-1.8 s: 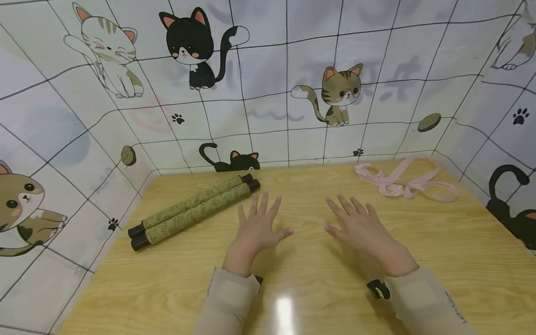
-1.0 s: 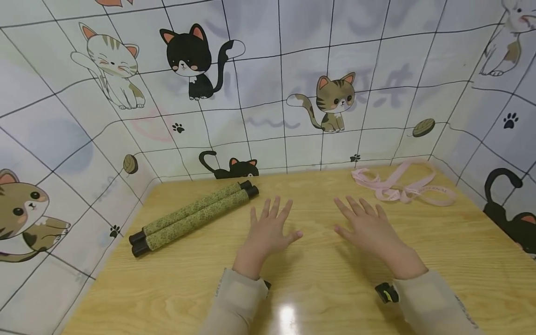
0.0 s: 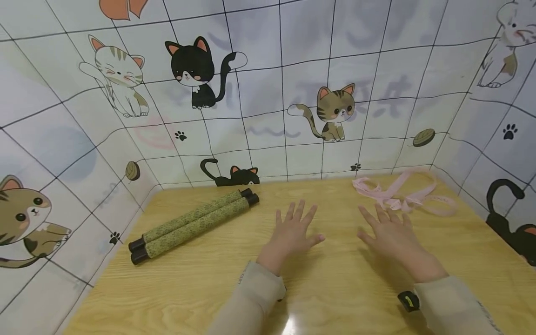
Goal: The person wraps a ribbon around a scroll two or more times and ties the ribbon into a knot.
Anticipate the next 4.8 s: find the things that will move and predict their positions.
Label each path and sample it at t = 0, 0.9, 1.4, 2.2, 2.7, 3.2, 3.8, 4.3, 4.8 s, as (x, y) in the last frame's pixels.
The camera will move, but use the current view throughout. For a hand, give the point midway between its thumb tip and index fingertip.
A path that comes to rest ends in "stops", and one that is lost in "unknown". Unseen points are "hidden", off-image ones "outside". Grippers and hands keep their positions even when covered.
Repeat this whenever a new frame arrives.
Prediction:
pink ribbon: (400, 198) (400, 198) (400, 198) (401, 197) (398, 195) (390, 194) (384, 196) (378, 200) (370, 204)
right hand: (361, 217) (381, 210) (380, 210) (374, 215) (366, 211) (351, 212) (350, 213) (351, 221) (355, 220)

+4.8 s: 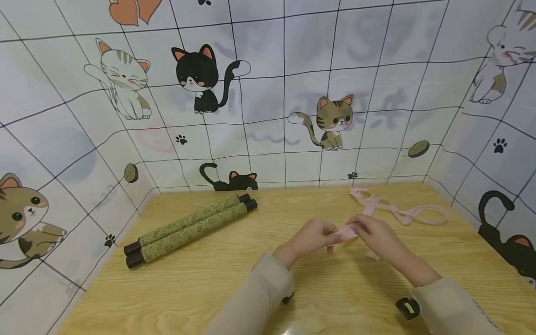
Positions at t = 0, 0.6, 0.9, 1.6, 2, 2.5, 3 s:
pink ribbon: (368, 210) (352, 229) (343, 228) (321, 231) (310, 236) (302, 240) (298, 247)
left hand: (344, 242) (325, 248) (311, 241) (267, 240) (244, 245) (221, 251) (198, 264)
right hand: (353, 226) (362, 230) (367, 223) (376, 224) (388, 229) (406, 228) (424, 229)

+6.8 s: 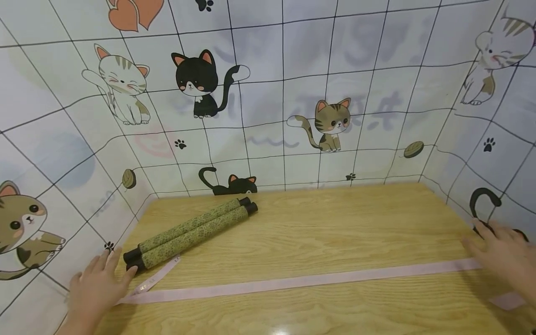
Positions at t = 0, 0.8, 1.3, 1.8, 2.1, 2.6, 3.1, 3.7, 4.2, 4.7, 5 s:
left hand: (130, 255) (153, 254) (166, 249) (172, 245) (173, 244) (171, 240) stops
right hand: (474, 227) (401, 227) (361, 230) (328, 225) (315, 226) (298, 226) (276, 236) (248, 231) (239, 230) (231, 228) (228, 228)

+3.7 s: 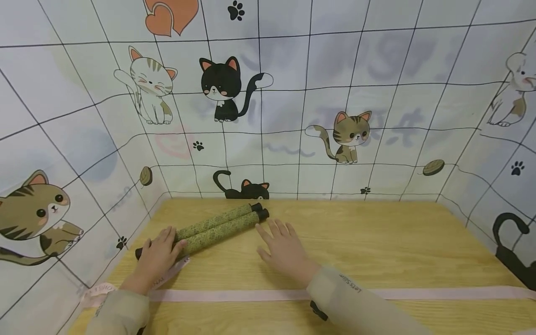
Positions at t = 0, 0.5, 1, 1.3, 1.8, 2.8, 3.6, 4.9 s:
green patterned scroll with black ends: (205, 234) (205, 234) (205, 234) (205, 234) (205, 234) (205, 234) (236, 241) (245, 244)
left hand: (183, 235) (180, 238) (182, 236) (182, 237) (184, 236) (196, 240) (227, 238) (237, 240)
right hand: (260, 237) (251, 235) (243, 233) (239, 232) (232, 235) (236, 234) (262, 231) (263, 235)

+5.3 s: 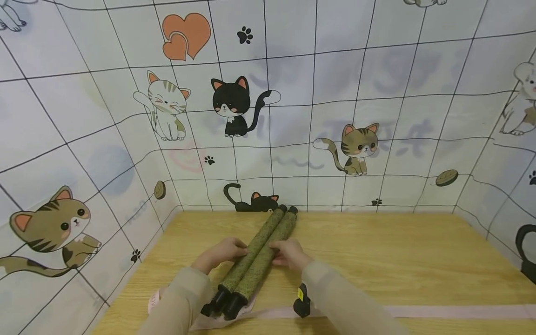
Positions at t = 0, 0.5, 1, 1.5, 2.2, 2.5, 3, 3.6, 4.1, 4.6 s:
pink ribbon: (285, 313) (285, 313) (285, 313) (285, 313) (285, 313) (285, 313) (285, 313) (356, 313) (352, 312) (348, 293)
green patterned scroll with black ends: (259, 256) (266, 251) (273, 245) (293, 244) (315, 271) (323, 289) (326, 298) (318, 298) stops
left hand: (251, 250) (256, 247) (265, 240) (285, 242) (307, 273) (314, 292) (317, 303) (300, 307) (301, 307) (298, 291)
right hand: (274, 246) (280, 240) (288, 230) (312, 227) (328, 252) (335, 271) (337, 284) (354, 308) (352, 305) (346, 281)

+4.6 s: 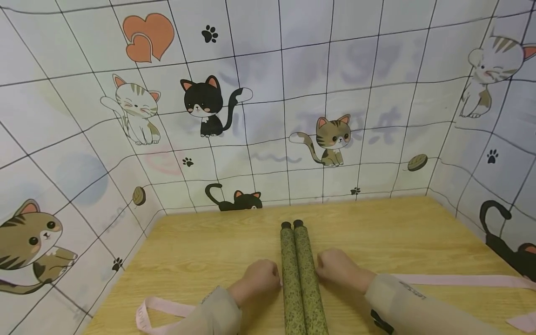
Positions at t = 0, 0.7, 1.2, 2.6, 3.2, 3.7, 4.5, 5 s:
pink ribbon: (320, 281) (319, 273) (322, 260) (324, 207) (305, 203) (294, 206) (290, 214) (290, 216)
left hand: (280, 284) (278, 277) (261, 264) (251, 203) (289, 192) (298, 187) (291, 187) (294, 193)
right hand: (326, 270) (320, 266) (329, 247) (327, 176) (307, 172) (302, 178) (295, 205) (308, 181)

